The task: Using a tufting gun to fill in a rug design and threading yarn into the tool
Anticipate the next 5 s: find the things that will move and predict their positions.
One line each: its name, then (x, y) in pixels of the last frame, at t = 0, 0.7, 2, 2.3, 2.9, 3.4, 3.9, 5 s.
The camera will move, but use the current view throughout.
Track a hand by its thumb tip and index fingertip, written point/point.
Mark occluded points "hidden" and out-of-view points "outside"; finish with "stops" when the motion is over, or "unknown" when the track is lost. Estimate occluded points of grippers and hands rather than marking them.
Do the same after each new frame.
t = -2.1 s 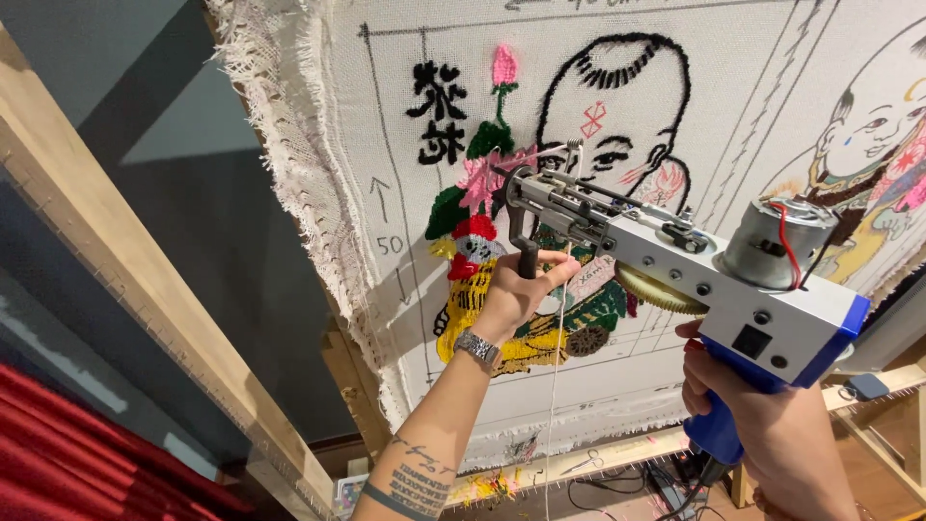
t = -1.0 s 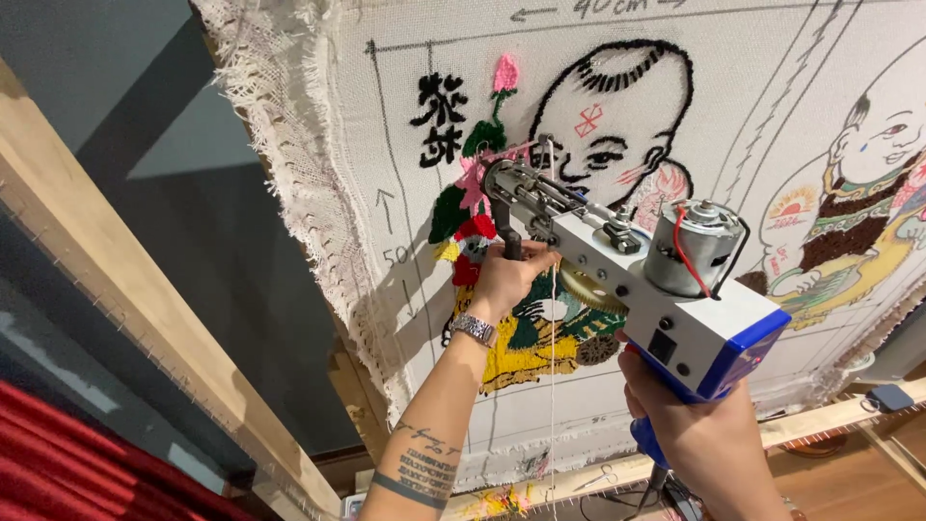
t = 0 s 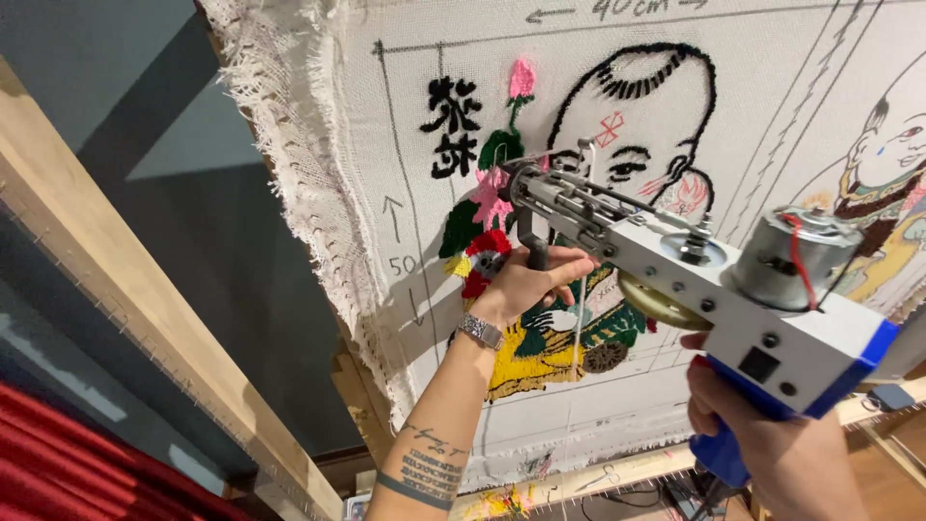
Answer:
white and blue tufting gun: (706, 287) (808, 317) (742, 306) (738, 305) (718, 280) (676, 269) (693, 258) (838, 338)
light pink yarn strand: (577, 347) (631, 367) (582, 380) (578, 382) (583, 378) (570, 374) (565, 358) (637, 414)
left hand: (590, 269)/(592, 261) (602, 285)/(599, 264) (612, 284)/(599, 273) (609, 285)/(604, 283) (606, 283)/(595, 282) (586, 264)/(583, 258) (587, 251)/(579, 252) (661, 311)/(657, 300)
right hand: (694, 368)/(688, 343) (800, 416)/(776, 384) (742, 386)/(732, 364) (739, 385)/(724, 363) (721, 372)/(717, 354) (710, 361)/(715, 285) (708, 346)/(726, 272) (828, 431)/(801, 410)

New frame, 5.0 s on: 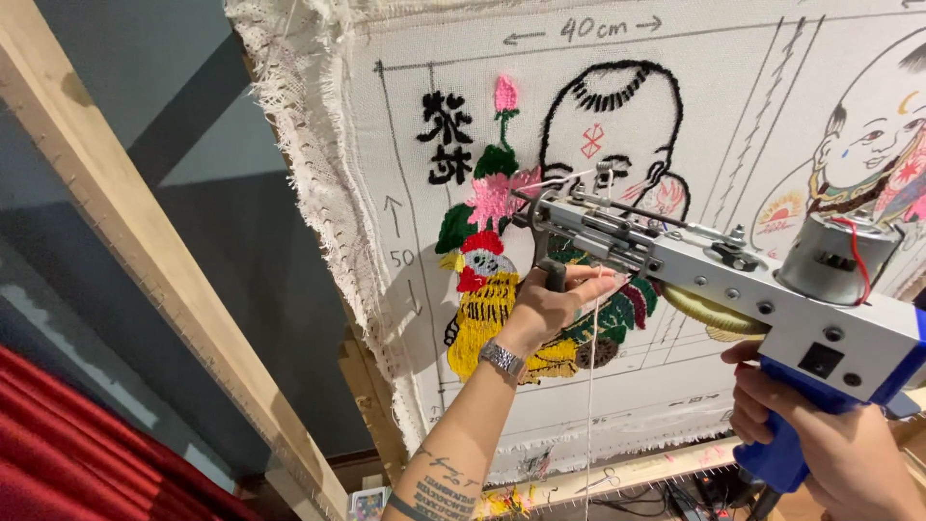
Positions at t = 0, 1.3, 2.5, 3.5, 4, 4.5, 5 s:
white and blue tufting gun: (750, 294) (673, 249) (641, 246) (766, 293) (735, 292) (718, 293) (715, 290)
light pink yarn strand: (592, 365) (546, 328) (549, 312) (619, 357) (577, 354) (580, 354) (571, 354)
left hand: (612, 278)/(612, 271) (574, 246)/(575, 242) (560, 235)/(563, 231) (501, 191)/(482, 172) (488, 181)/(488, 176) (499, 184)/(495, 169) (509, 234)/(518, 233)
right hand: (739, 368)/(722, 356) (659, 312)/(660, 303) (616, 305)/(615, 293) (749, 376)/(735, 353) (721, 372)/(711, 352) (709, 371)/(703, 349) (701, 367)/(698, 349)

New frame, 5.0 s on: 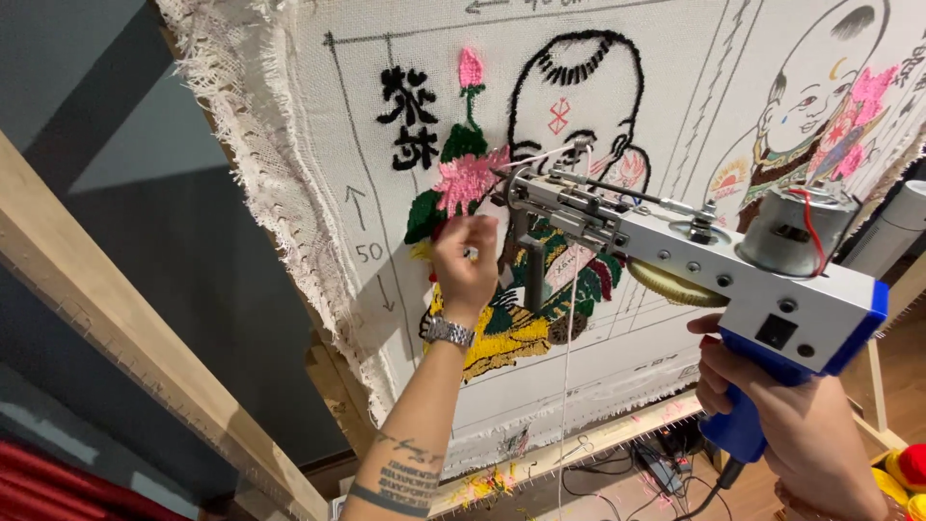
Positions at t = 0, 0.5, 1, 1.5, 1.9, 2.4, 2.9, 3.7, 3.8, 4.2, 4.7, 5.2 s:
white and blue tufting gun: (709, 266) (670, 255) (658, 240) (608, 226) (607, 229) (627, 228) (714, 247) (663, 244) (657, 239) (610, 231) (586, 236) (617, 250)
light pink yarn strand: (569, 344) (555, 347) (543, 340) (529, 314) (508, 297) (531, 299) (560, 329) (539, 331) (533, 329) (519, 309) (497, 294) (528, 309)
left hand: (491, 224)/(497, 222) (568, 255)/(567, 254) (559, 257)/(555, 253) (540, 229)/(538, 222) (532, 219)/(530, 213) (540, 218)/(540, 213) (582, 249)/(587, 251) (565, 252)/(567, 242) (561, 249)/(563, 240) (534, 229)/(539, 228) (518, 217)/(523, 222) (502, 227)/(534, 228)
right hand: (702, 344)/(695, 326) (671, 329)/(669, 313) (653, 318)/(661, 293) (598, 297)/(605, 273) (588, 294)/(595, 275) (611, 284)/(605, 274) (713, 333)/(693, 309) (651, 314)/(646, 299) (642, 308)/(640, 296) (590, 296)/(594, 278) (560, 293)/(565, 284) (585, 309)/(581, 292)

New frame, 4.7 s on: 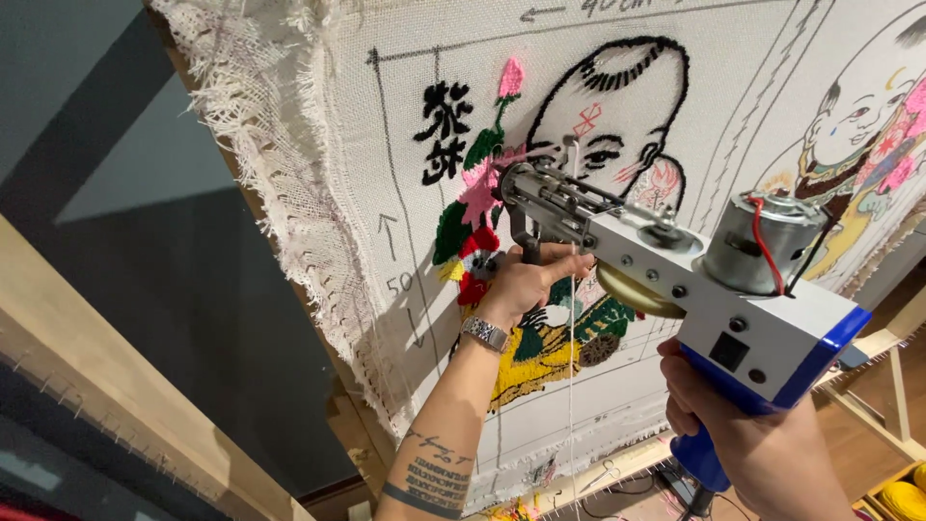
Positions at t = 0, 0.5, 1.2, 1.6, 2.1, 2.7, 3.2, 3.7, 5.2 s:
white and blue tufting gun: (683, 287) (727, 306) (861, 358) (808, 322) (739, 274) (728, 267) (845, 313) (858, 326) (723, 256)
light pink yarn strand: (572, 353) (612, 372) (671, 434) (630, 416) (611, 367) (623, 341) (660, 400) (666, 415) (624, 347)
left hand: (585, 258)/(588, 262) (568, 270)/(600, 268) (676, 338)/(678, 322) (652, 317)/(656, 304) (624, 276)/(629, 266) (604, 260)/(613, 251) (665, 307)/(676, 306) (679, 325)/(689, 312) (591, 241)/(616, 245)
right hand: (669, 363)/(669, 349) (709, 389)/(694, 362) (853, 462)/(824, 424) (796, 428)/(778, 396) (738, 365)/(728, 346) (720, 346)/(710, 332) (840, 408)/(813, 374) (851, 428)/(826, 398) (713, 335)/(719, 311)

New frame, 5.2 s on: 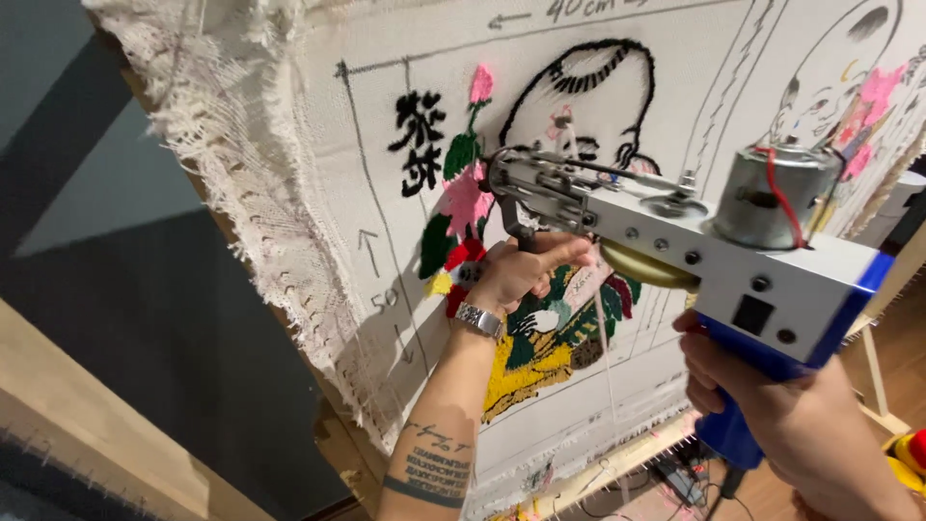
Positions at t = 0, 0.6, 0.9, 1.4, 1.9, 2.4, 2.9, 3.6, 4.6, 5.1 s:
white and blue tufting gun: (694, 253) (858, 321) (861, 356) (613, 401) (540, 454) (515, 452) (522, 455) (515, 466) (543, 502) outside
light pink yarn strand: (603, 350) (668, 411) (694, 444) hidden hidden hidden hidden hidden hidden hidden
left hand: (565, 243)/(590, 246) (671, 314)/(675, 314) (667, 358)/(662, 347) (494, 405)/(501, 420) (437, 467)/(442, 494) (422, 468)/(421, 505) (427, 469)/(426, 495) (421, 482)/(417, 500) outside outside
right hand: (689, 335)/(694, 309) (855, 415)/(815, 383) (867, 451)/(824, 421) (743, 422)/(662, 429) (497, 216)/(498, 206) (492, 208)/(489, 196) (496, 196)/(497, 198) (500, 221)/(497, 219) (680, 466)/(601, 485) outside

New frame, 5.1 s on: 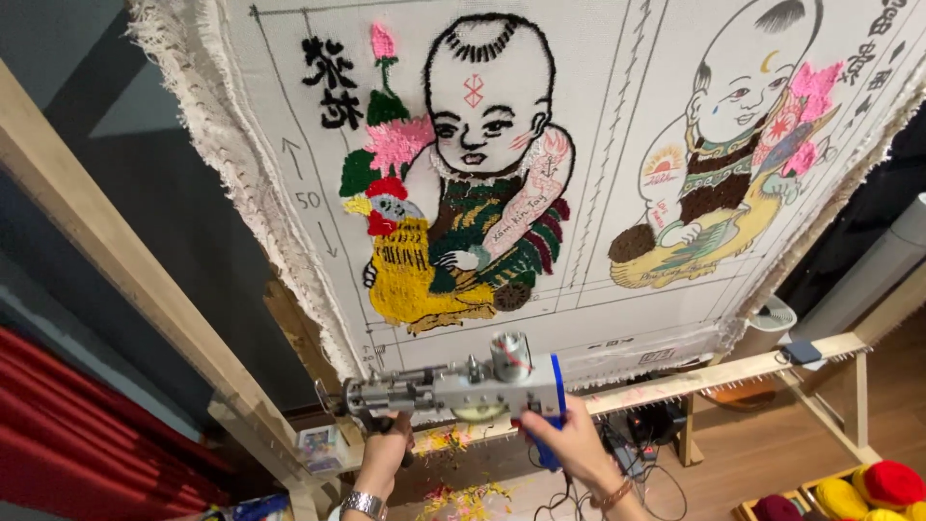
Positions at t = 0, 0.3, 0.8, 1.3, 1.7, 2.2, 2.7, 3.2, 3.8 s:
white and blue tufting gun: (470, 397) (502, 441) outside outside outside outside outside hidden hidden
left hand: (405, 407)/(402, 439) (422, 454)/(410, 441) outside outside outside outside outside (561, 496)/(560, 499) (564, 498)/(563, 500)
right hand: (523, 418)/(521, 424) (540, 490)/(543, 464) outside outside outside outside outside outside outside

